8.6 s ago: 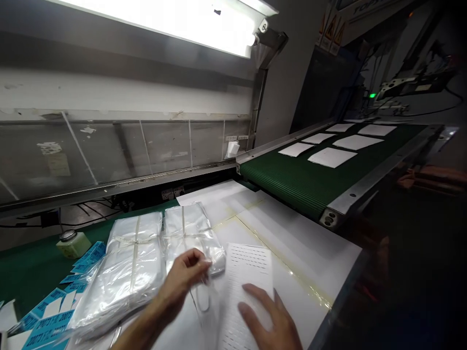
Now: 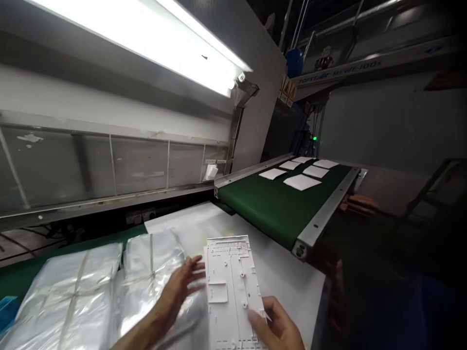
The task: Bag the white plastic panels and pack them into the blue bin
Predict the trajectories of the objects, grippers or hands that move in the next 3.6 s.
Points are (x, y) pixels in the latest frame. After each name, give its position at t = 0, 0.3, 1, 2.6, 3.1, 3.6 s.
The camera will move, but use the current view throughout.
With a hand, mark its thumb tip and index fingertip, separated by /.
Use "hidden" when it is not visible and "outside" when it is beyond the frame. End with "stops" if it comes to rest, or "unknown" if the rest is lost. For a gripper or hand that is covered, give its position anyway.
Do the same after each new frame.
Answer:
white perforated plastic panels: (233, 295) outside outside hidden hidden outside
clear plastic bag: hidden hidden hidden (165, 284) (166, 285) (159, 344)
left hand: (192, 261)/(203, 259) (191, 347)/(198, 329) outside (181, 300)/(181, 312) (176, 300)/(178, 296) (173, 298)/(170, 303)
right hand: (251, 291)/(250, 299) outside/(272, 334) (247, 340)/(241, 314) unknown

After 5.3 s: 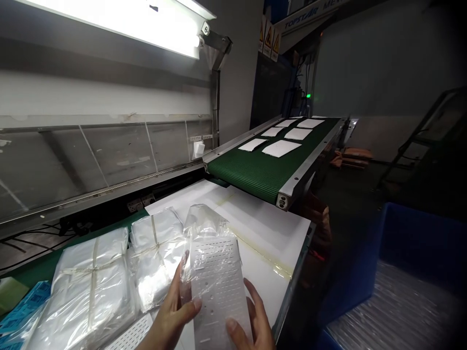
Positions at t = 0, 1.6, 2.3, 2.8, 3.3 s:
white perforated plastic panels: (218, 295) (225, 306) (226, 309) (229, 299) (220, 317)
clear plastic bag: (213, 272) (225, 273) (229, 290) (228, 297) (222, 314)
left hand: (199, 292)/(191, 254) (220, 314)/(221, 288) (217, 317)/(218, 293) (215, 303)/(218, 287) (214, 289)/(220, 289)

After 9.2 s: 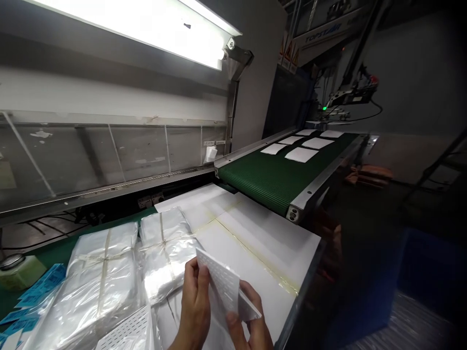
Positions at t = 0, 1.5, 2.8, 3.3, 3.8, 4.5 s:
white perforated plastic panels: (225, 295) (229, 313) (232, 311) (235, 311) (242, 296) (237, 300)
left hand: (205, 265)/(208, 265) (219, 305)/(206, 271) (208, 279)/(220, 293) (227, 296)/(223, 288) (193, 257)/(192, 264) (186, 256)/(188, 254)

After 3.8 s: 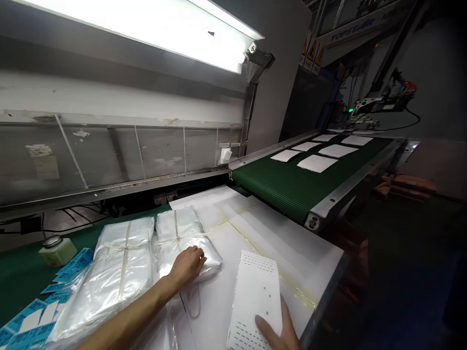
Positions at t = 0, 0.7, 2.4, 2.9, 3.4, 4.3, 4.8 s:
white perforated plastic panels: (255, 301) (249, 305) (226, 315) (252, 309) (254, 318) (255, 318) (256, 323)
clear plastic bag: (188, 245) (190, 247) (232, 311) (253, 281) (255, 294) (255, 290) (256, 310)
left hand: (206, 256)/(204, 263) (199, 255)/(201, 252) (215, 258)/(222, 255) (232, 310)/(228, 312) (242, 314)/(246, 294) (244, 319)/(247, 290) (236, 342)/(243, 325)
right hand: (264, 306)/(269, 291) (258, 308)/(253, 298) unknown

